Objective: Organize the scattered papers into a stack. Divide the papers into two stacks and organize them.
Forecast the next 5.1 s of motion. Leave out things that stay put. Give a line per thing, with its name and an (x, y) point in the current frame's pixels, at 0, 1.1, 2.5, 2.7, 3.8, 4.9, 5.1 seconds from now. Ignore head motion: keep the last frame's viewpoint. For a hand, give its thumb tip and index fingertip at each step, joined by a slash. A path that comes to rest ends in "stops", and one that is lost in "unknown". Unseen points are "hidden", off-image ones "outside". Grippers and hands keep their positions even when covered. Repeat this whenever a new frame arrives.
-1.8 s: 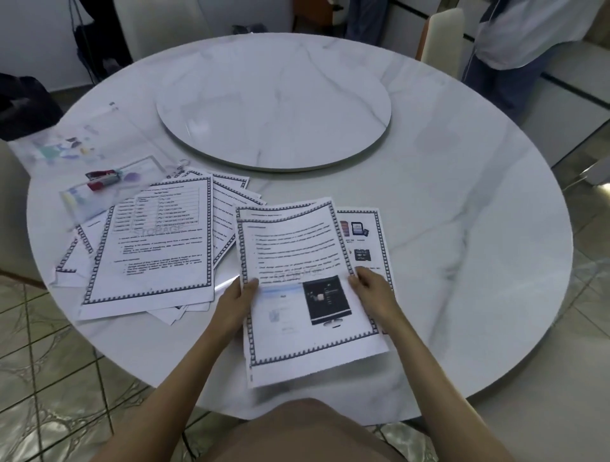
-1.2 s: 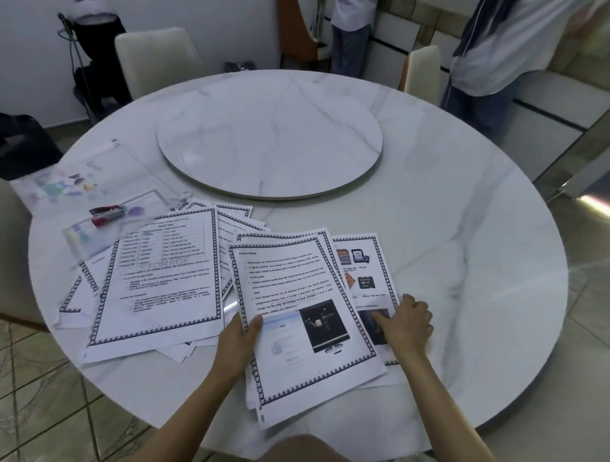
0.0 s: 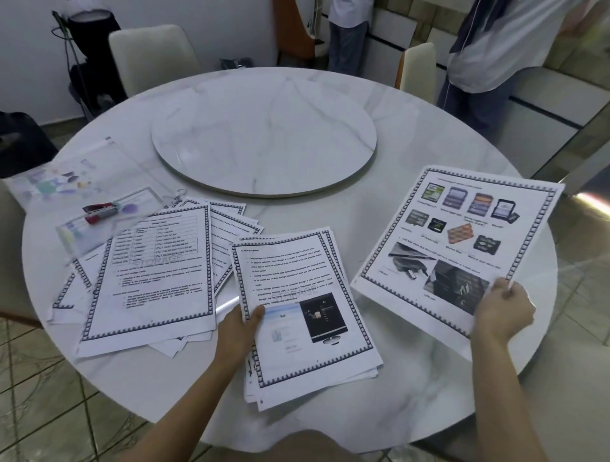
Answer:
stack of printed papers: (299, 314) (337, 314) (359, 240) (377, 255) (375, 279) stops
sheet with memory card pictures: (455, 250) (342, 306) (363, 238) (381, 251) (378, 280) stops
left hand: (262, 302)/(259, 303) (303, 307)/(301, 300) (324, 275)/(323, 263) (338, 275)/(340, 268) (166, 322)/(165, 303) (88, 312)/(93, 291) (94, 290)/(97, 271)
right hand: (511, 281)/(496, 291) (391, 302)/(389, 296) (418, 260)/(418, 278) (433, 256)/(430, 270) (302, 283)/(305, 277) (200, 281)/(212, 261) (198, 274)/(213, 261)

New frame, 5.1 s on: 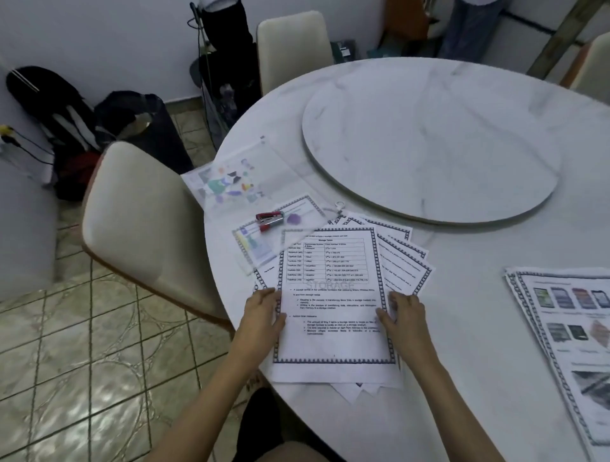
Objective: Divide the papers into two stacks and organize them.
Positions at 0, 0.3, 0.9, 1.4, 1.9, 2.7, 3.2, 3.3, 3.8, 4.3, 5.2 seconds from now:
sheet with printed table: (332, 297) (333, 299) (321, 300) (332, 286) (375, 277) (277, 252) (247, 244) (249, 245) (268, 255) (270, 267) hidden
sheet with dense bulleted text: hidden hidden hidden hidden (305, 346) (344, 295) (365, 289) (368, 289) (406, 285) (360, 268) (280, 278)
sheet with hard drive diagram: hidden hidden (220, 204) (211, 201) (264, 227) (264, 227) (264, 227) (264, 227) (264, 227) (280, 237) (302, 251)
left hand: (282, 309)/(279, 287) (272, 281)/(273, 263) (251, 252)/(257, 233) (265, 259)/(268, 243) (289, 271)/(293, 256) (232, 257)/(237, 249) (204, 250)/(208, 244) (207, 251)/(211, 246) (223, 256)/(230, 250) (235, 264)/(244, 262) (235, 268)/(237, 264)
right hand: (379, 308)/(389, 293) (374, 299)/(389, 295) (365, 303)/(384, 298) (385, 287)/(381, 286) (432, 286)/(425, 284) (363, 301)/(381, 285) (396, 299)/(432, 289) (399, 300)/(435, 291) (473, 289)/(472, 289) (422, 268)/(415, 270) (354, 256)/(368, 241)

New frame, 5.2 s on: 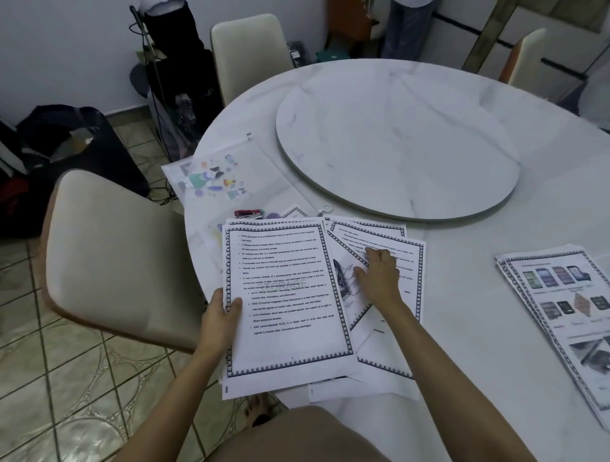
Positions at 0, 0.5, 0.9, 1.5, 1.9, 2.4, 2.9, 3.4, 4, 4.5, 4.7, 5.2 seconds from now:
sheet with dense bulleted text: (286, 300) (286, 300) (286, 300) (285, 302) (263, 306) hidden hidden hidden hidden hidden hidden hidden
sheet with hard drive diagram: (347, 284) (349, 292) (372, 302) (437, 249) (348, 280) (295, 307) (254, 300) (266, 309) (263, 313) hidden hidden hidden
sheet with numbered text lists: (400, 276) (400, 276) (400, 276) (400, 276) (400, 276) (400, 276) (367, 300) (382, 287) (364, 265) (279, 318) stops
half-filled text sheet: hidden hidden hidden hidden hidden hidden hidden hidden hidden (376, 296) (376, 296) (362, 303)
left hand: (237, 298)/(237, 292) (237, 298)/(238, 293) (237, 298)/(238, 291) (237, 300)/(239, 293) (241, 297)/(243, 290) (243, 295)/(241, 288) (205, 294)/(203, 289) (215, 299)/(213, 293) (223, 299)/(223, 294) (218, 297)/(228, 297) (222, 303)/(225, 296) (224, 301)/(227, 296)
right hand: (358, 265)/(368, 248) (357, 266)/(355, 270) (416, 280)/(410, 281) (507, 267)/(504, 260) (403, 285)/(396, 281) (359, 302)/(354, 298) (401, 311)/(414, 299) (434, 274)/(436, 270) (413, 250)/(412, 250) (326, 281)/(325, 281) (324, 282)/(324, 280) (379, 294)/(403, 281)

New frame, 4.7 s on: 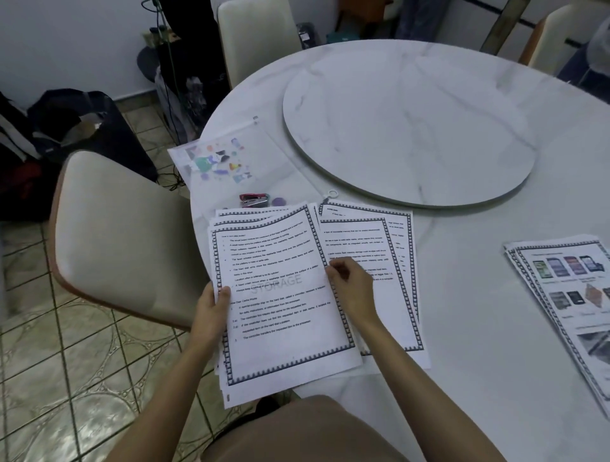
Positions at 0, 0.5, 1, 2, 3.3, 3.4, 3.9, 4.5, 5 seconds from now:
sheet with numbered text lists: (282, 299) (282, 300) (281, 300) (246, 305) hidden hidden hidden hidden hidden
half-filled text sheet: (381, 281) (366, 289) (376, 286) (327, 287) (286, 307) (286, 307) (284, 306) (253, 310) hidden
text sheet with two-column list: hidden hidden hidden (400, 244) (369, 275) (372, 275) (456, 257) (333, 278) (294, 307)
left hand: (227, 285)/(230, 279) (229, 283)/(231, 278) (229, 281)/(232, 278) (233, 286)/(238, 285) stops
right hand: (328, 266)/(328, 265) (383, 280)/(408, 267) (418, 265)/(416, 267) (379, 267)/(377, 269) (401, 273)/(406, 271) (407, 268)/(403, 273) (521, 251)/(519, 256) (382, 256)/(377, 264) (364, 271)/(359, 272)

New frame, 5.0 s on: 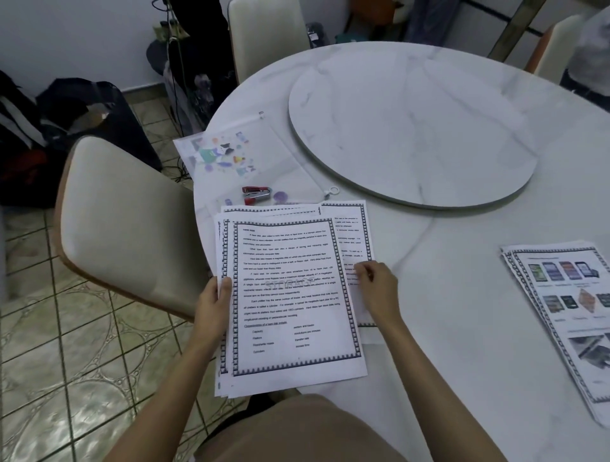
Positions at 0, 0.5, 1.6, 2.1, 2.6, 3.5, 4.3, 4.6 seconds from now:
half-filled text sheet: hidden hidden hidden hidden hidden (320, 292) (304, 287) (306, 286)
text sheet with two-column list: (291, 297) (291, 298) (267, 300) (267, 300) (310, 288) (415, 297) stops
sheet with bulleted paragraphs: (351, 252) (350, 262) (345, 240) (248, 259) (222, 245) (228, 246) (210, 253) (212, 252)
left hand: (228, 275)/(234, 277) (233, 281)/(232, 276) (257, 254)/(262, 248) (209, 258)/(214, 253) (186, 245)/(191, 239) (185, 245)/(188, 242) (164, 258)/(168, 256) (166, 255)/(171, 253)
right hand: (362, 266)/(356, 267) (366, 267)/(367, 267) (405, 245)/(400, 246) (359, 277)/(361, 274) (363, 280)/(363, 276) (480, 293)/(486, 290) (334, 269)/(350, 258) (334, 270)/(345, 261)

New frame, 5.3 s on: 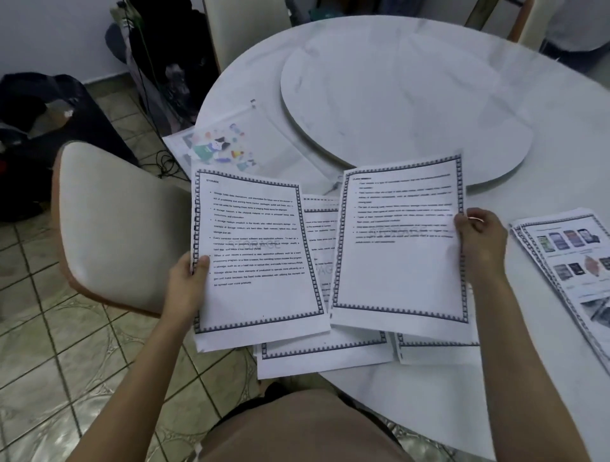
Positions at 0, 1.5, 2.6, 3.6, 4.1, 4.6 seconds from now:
half-filled text sheet: (402, 243) (524, 276) (467, 284) (462, 286) stops
text sheet with two-column list: (437, 348) (437, 348) (369, 269) (318, 283) (325, 283) (321, 295)
sheet with bulleted paragraphs: (255, 255) (317, 266) (317, 266) hidden hidden hidden
left hand: (206, 253)/(210, 249) (398, 265)/(381, 250) (311, 241)/(302, 236) (265, 259)/(260, 257) (273, 272)/(272, 265) (275, 291)/(281, 288)
right hand: (462, 214)/(464, 211) (587, 258)/(578, 258) (521, 254)/(516, 251) (363, 268)/(371, 259) (378, 265)/(373, 265) (356, 266)/(359, 270)

